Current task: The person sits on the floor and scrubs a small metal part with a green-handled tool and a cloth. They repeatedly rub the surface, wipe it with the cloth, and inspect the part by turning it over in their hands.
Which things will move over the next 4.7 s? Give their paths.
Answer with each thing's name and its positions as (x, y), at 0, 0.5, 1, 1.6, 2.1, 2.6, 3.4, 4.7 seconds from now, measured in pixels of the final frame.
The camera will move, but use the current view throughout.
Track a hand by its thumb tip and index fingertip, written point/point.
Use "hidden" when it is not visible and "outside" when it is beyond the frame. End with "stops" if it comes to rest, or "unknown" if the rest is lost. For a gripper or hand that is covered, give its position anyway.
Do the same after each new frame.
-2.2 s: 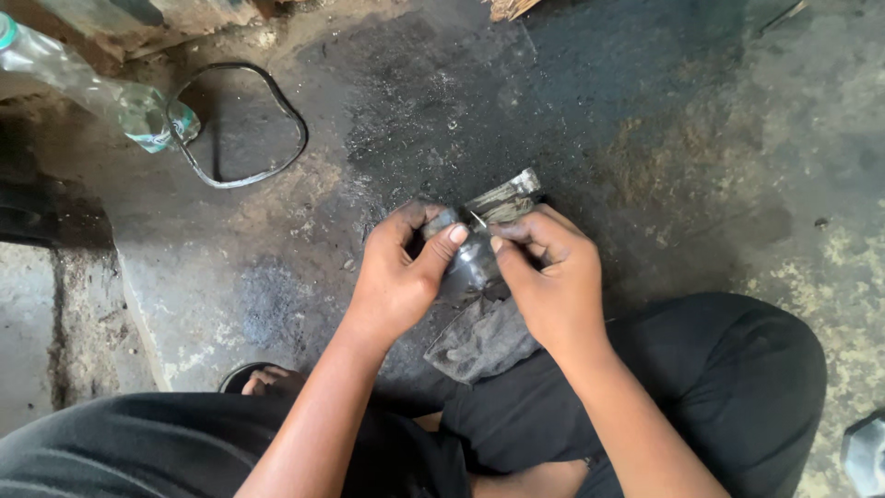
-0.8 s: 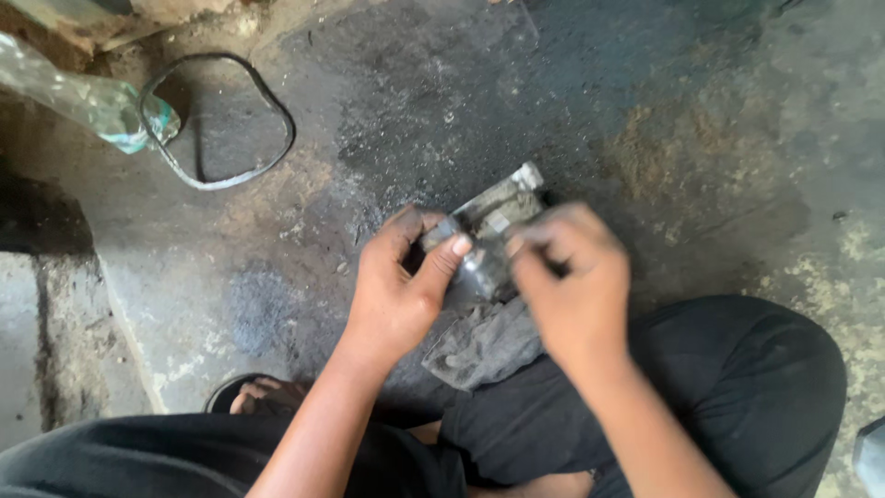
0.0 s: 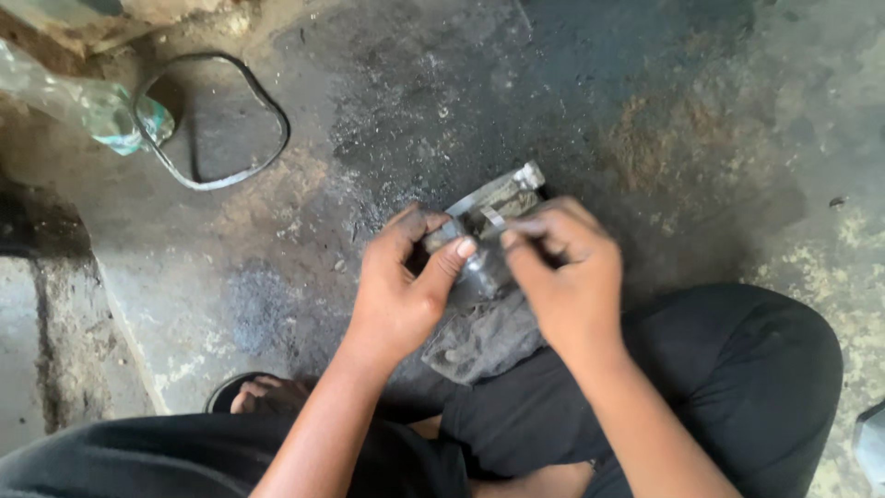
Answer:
small green-handled screwdriver: (510, 237) (506, 238) (506, 239) (505, 228) (489, 235) (493, 233) (562, 205) (557, 223)
left hand: (468, 242)/(455, 235) (468, 236)/(454, 228) (455, 229)/(449, 230) (445, 226)/(440, 220) (446, 225)/(439, 219) (452, 229)/(444, 225) (436, 218)/(429, 212) (448, 225)/(440, 217)
right hand: (509, 239)/(510, 231) (510, 244)/(517, 245) (505, 241)/(509, 245) (498, 230)/(504, 217) (488, 241)/(492, 236) (493, 236)/(493, 234) (561, 208)/(566, 193) (560, 199)/(540, 215)

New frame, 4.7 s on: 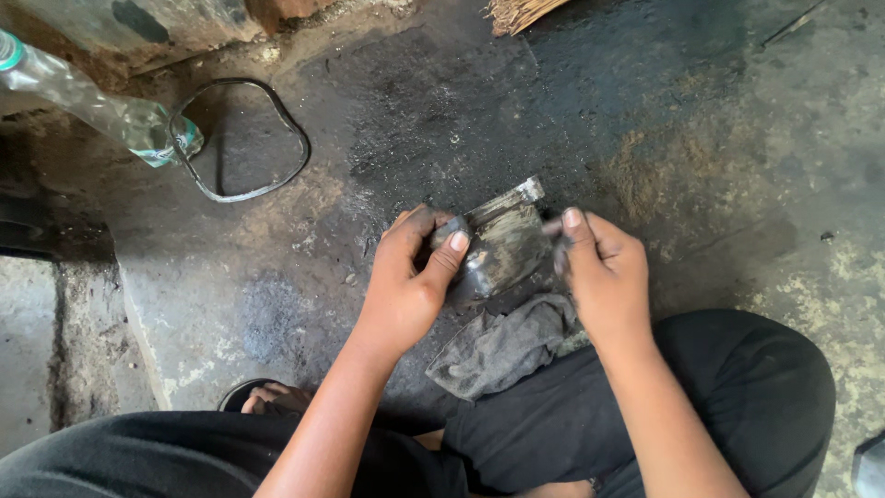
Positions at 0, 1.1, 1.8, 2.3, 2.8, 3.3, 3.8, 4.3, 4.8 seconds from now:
grimy metal engine cover: (495, 243) (485, 246) (485, 260) (456, 248) (460, 256) (449, 250) (449, 249) (458, 250) (454, 255)
small green-handled screwdriver: (564, 241) (493, 262) (493, 270) (629, 247) (558, 265) (471, 255) stops
left hand: (463, 238)/(455, 231) (455, 242)/(449, 242) (466, 258)/(461, 250) (403, 219)/(414, 229) (422, 228)/(427, 235) (410, 221)/(417, 230) (414, 220)/(422, 229) (427, 237)/(435, 240) (422, 229)/(429, 235)
right hand: (567, 217)/(548, 232) (497, 263)/(499, 260) (489, 273)/(501, 263) (650, 226)/(641, 191) (573, 225)/(548, 179) (473, 261)/(470, 250) (466, 258)/(463, 247) (470, 260)/(468, 255) (466, 263)/(467, 262)

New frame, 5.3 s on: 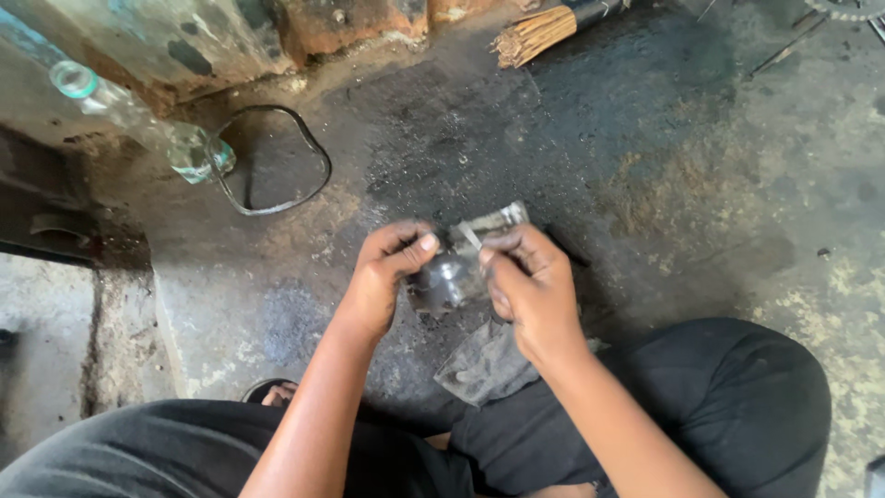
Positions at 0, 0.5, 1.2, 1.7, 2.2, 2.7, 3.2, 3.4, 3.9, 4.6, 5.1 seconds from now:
grimy metal engine cover: (463, 257) (461, 261) (460, 264) (458, 263) (469, 258) (477, 255) (488, 252) stops
small green-handled screwdriver: (485, 253) (478, 265) (480, 269) (516, 241) (476, 263) (504, 254) (498, 257) (522, 246) (505, 255) (529, 241) (501, 262)
left hand: (432, 238)/(437, 244) (437, 241)/(444, 247) (435, 240)/(440, 248) (428, 245)/(433, 249) (437, 241)/(443, 247) (445, 244)/(451, 248) (462, 243)/(466, 250) stops
right hand: (487, 259)/(490, 254) (478, 269)/(478, 267) (485, 272)/(484, 267) (527, 239)/(525, 232) (475, 270)/(473, 263) (502, 257)/(500, 258) (499, 261)/(501, 261) (522, 246)/(520, 248) (507, 259)/(504, 261) (526, 236)/(526, 242) (501, 267)/(505, 262)

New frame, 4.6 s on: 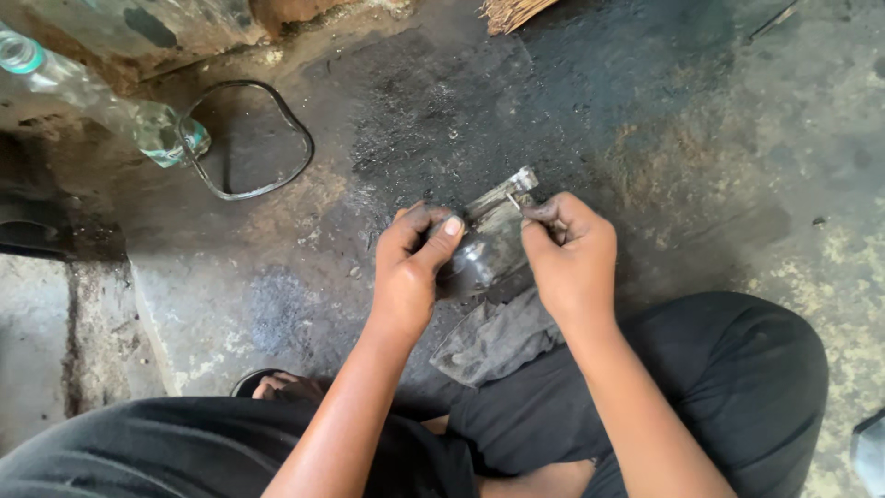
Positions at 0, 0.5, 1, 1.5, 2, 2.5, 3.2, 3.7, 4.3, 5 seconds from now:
grimy metal engine cover: (484, 235) (486, 235) (488, 232) (486, 232) (493, 227) (491, 233) (446, 269) (470, 237) (487, 225) (491, 221)
small green-handled screwdriver: (528, 220) (506, 236) (522, 238) (520, 221) (532, 233) (536, 243) (641, 207) (629, 212) (569, 216) (529, 245)
left hand: (455, 225)/(456, 229) (462, 228)/(463, 230) (467, 229)/(462, 232) (463, 230)/(458, 232) (463, 229)/(460, 231) (462, 227)/(457, 229) (346, 193)/(376, 218) (406, 188)/(416, 200) (447, 207)/(441, 224) (462, 212)/(453, 223)
right hand: (525, 215)/(525, 221) (500, 249)/(504, 244) (514, 238)/(519, 238) (517, 227)/(523, 230) (522, 228)/(525, 228) (520, 251)/(521, 250) (635, 193)/(628, 188) (628, 195)/(620, 192) (538, 224)/(535, 218) (513, 250)/(511, 244)

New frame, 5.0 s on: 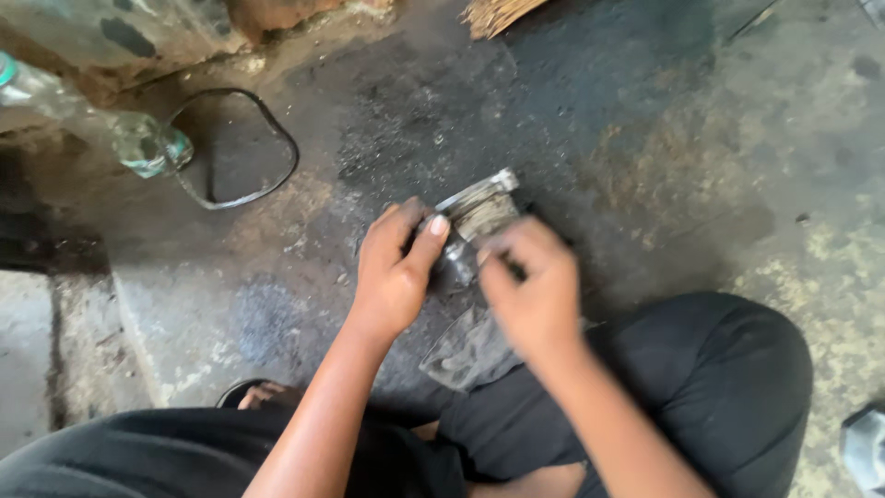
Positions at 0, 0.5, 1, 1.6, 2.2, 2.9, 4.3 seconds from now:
grimy metal engine cover: (470, 228) (461, 236) (475, 250) (480, 224) (480, 227) (485, 236) (486, 234)
small green-handled screwdriver: (494, 255) (587, 286) stops
dark folded sandpaper strip: hidden (555, 227) (561, 228) (477, 229) (505, 234) (492, 244) (502, 246)
left hand: (441, 220)/(433, 231) (412, 215)/(408, 225) (448, 238)/(438, 238) (472, 236)/(456, 232) (471, 232)/(455, 229) (471, 222)/(452, 233) (494, 239)/(471, 228)
right hand: (494, 256)/(492, 250) (560, 234)/(585, 221) (552, 224)/(561, 214) (507, 254)/(497, 239) (527, 218)/(522, 225) (514, 268)/(507, 262) (510, 236)/(513, 253)

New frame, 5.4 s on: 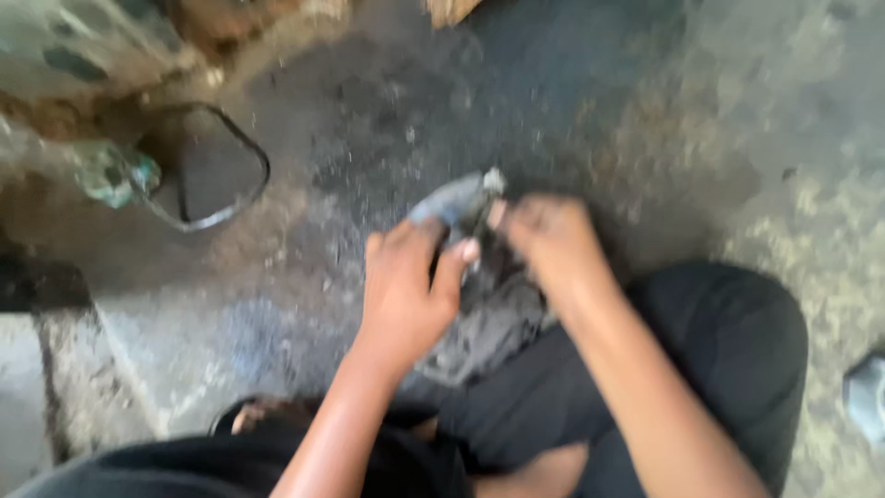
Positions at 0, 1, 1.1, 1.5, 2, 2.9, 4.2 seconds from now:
dark folded sandpaper strip: (491, 221) (571, 183) (512, 209) (474, 215) (486, 211) (461, 231) (479, 218)
left hand: (470, 252)/(448, 243) (436, 226)/(424, 236) (434, 227)/(421, 239) (433, 219)/(419, 238) (438, 222)/(423, 240) (441, 219)/(428, 234) (445, 230)/(434, 234)
right hand: (498, 203)/(502, 227) (553, 187)/(551, 173) (519, 218)/(509, 200) (485, 231)/(470, 219) (503, 226)/(482, 208) (489, 237)/(473, 226) (472, 217)/(477, 205)

